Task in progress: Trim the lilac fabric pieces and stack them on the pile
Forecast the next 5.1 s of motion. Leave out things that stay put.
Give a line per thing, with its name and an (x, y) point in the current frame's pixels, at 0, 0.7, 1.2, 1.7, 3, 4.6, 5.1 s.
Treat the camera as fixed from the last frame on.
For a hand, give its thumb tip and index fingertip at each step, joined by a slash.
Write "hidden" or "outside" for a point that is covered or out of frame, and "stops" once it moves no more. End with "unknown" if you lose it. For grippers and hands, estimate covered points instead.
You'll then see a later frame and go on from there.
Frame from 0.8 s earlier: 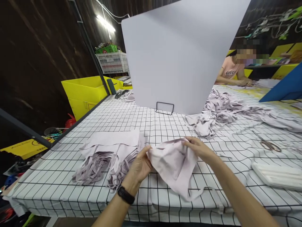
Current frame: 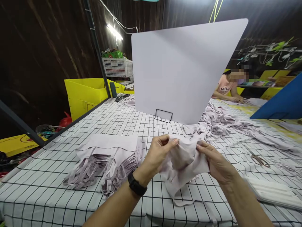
lilac fabric piece with straps: (185, 161) (197, 152) (200, 156) (225, 156) (196, 185) (260, 172) (265, 179)
left hand: (181, 139)/(176, 147) (205, 126)/(197, 125) (186, 161)/(173, 162) (173, 131)/(167, 137) (215, 159)/(199, 152) (171, 122)/(169, 106) (174, 122)/(159, 114)
right hand: (194, 144)/(192, 141) (190, 129)/(182, 123) (239, 127)/(233, 133) (281, 125)/(274, 129) (203, 152)/(205, 162) outside outside

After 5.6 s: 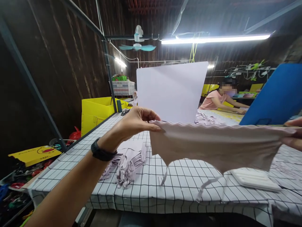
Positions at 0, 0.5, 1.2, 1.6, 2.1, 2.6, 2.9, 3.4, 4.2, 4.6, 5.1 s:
lilac fabric piece with straps: (217, 145) (200, 192) (176, 166) (171, 167) (170, 169) (171, 166) (173, 161) stops
small orange thread snips: hidden hidden hidden hidden hidden outside (222, 223) (204, 196) (197, 192) (197, 188) (197, 184)
left hand: (164, 130)/(160, 124) (155, 162)/(148, 162) (173, 161)/(175, 157) (201, 188)/(197, 174) (200, 186)/(196, 173) (198, 182)/(197, 170) (186, 175)/(189, 176) (195, 179)/(198, 181) (187, 175)/(189, 180) (188, 178)/(188, 178) (181, 169)/(183, 174)

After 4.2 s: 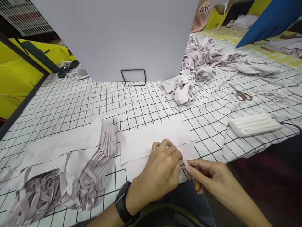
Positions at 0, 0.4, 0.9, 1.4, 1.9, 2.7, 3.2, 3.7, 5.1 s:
lilac fabric piece with straps: (156, 141) (156, 140) (156, 136) (155, 136) (154, 136) (159, 146) (156, 150) (154, 157) (157, 144)
small orange thread snips: (196, 185) (194, 175) (193, 165) (187, 158) (186, 157) hidden hidden hidden (159, 180)
left hand: (180, 161)/(183, 168) (180, 159)/(181, 160) (169, 144)/(172, 148) (170, 144)/(172, 151) (172, 146)/(172, 153) (139, 156)/(144, 154) (148, 184)/(147, 181) (146, 184)/(146, 181) (145, 161)/(148, 156)
right hand: (184, 168)/(182, 171) (184, 159)/(183, 166) (180, 144)/(181, 157) (176, 139)/(181, 153) (173, 140)/(181, 154) (166, 196)/(166, 196) (145, 218)/(151, 215) outside (149, 168)/(156, 174)

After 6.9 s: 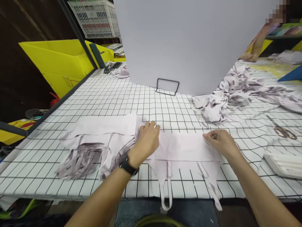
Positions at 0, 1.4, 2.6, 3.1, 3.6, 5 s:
lilac fabric piece with straps: (183, 150) (125, 159) (113, 130) (108, 131) stops
lilac fabric piece with straps: hidden hidden (214, 109) (225, 119) (190, 155) (196, 136)
left hand: (154, 136)/(158, 134) outside (103, 125)/(105, 119) (204, 144)/(208, 129) (195, 152)/(200, 151) (228, 102)/(231, 102)
right hand: (203, 134)/(209, 138) (157, 170)/(167, 148) (187, 107)/(189, 104) (253, 117)/(237, 117) (251, 202)/(235, 196) (231, 85)/(223, 89)

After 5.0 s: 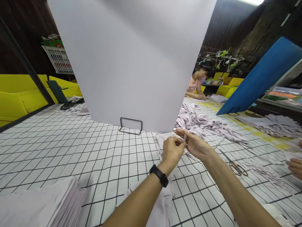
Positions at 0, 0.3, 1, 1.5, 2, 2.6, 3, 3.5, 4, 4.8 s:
lilac fabric piece with straps: (159, 201) (160, 200) (161, 198) (159, 198) (160, 197) (157, 204) (155, 204) (150, 207) (166, 222) outside
left hand: (185, 145)/(187, 146) (182, 143)/(185, 145) (180, 140)/(182, 139) (181, 141)/(183, 139) (182, 139)/(184, 138) (177, 136)/(176, 131) (147, 190)/(150, 197) (128, 210)/(140, 194) outside/(142, 220) outside
right hand: (182, 129)/(178, 131) (181, 130)/(176, 132) (183, 138)/(183, 137) (182, 139)/(181, 137) (183, 140)/(182, 137) (187, 138)/(188, 137) outside outside/(149, 226) outside outside/(185, 220)

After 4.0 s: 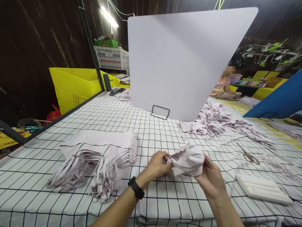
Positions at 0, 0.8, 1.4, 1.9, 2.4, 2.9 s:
lilac fabric piece with straps: (188, 161) (181, 164) (179, 158) (165, 146) (172, 148) (174, 178)
left hand: (173, 164)/(172, 160) (167, 139)/(165, 136) (173, 140)/(164, 137) (152, 120)/(144, 122) (153, 120)/(147, 121) (167, 164)/(161, 151)
right hand: (200, 150)/(196, 157) (201, 149)/(202, 150) (182, 157)/(175, 156) (219, 157)/(222, 167) unknown

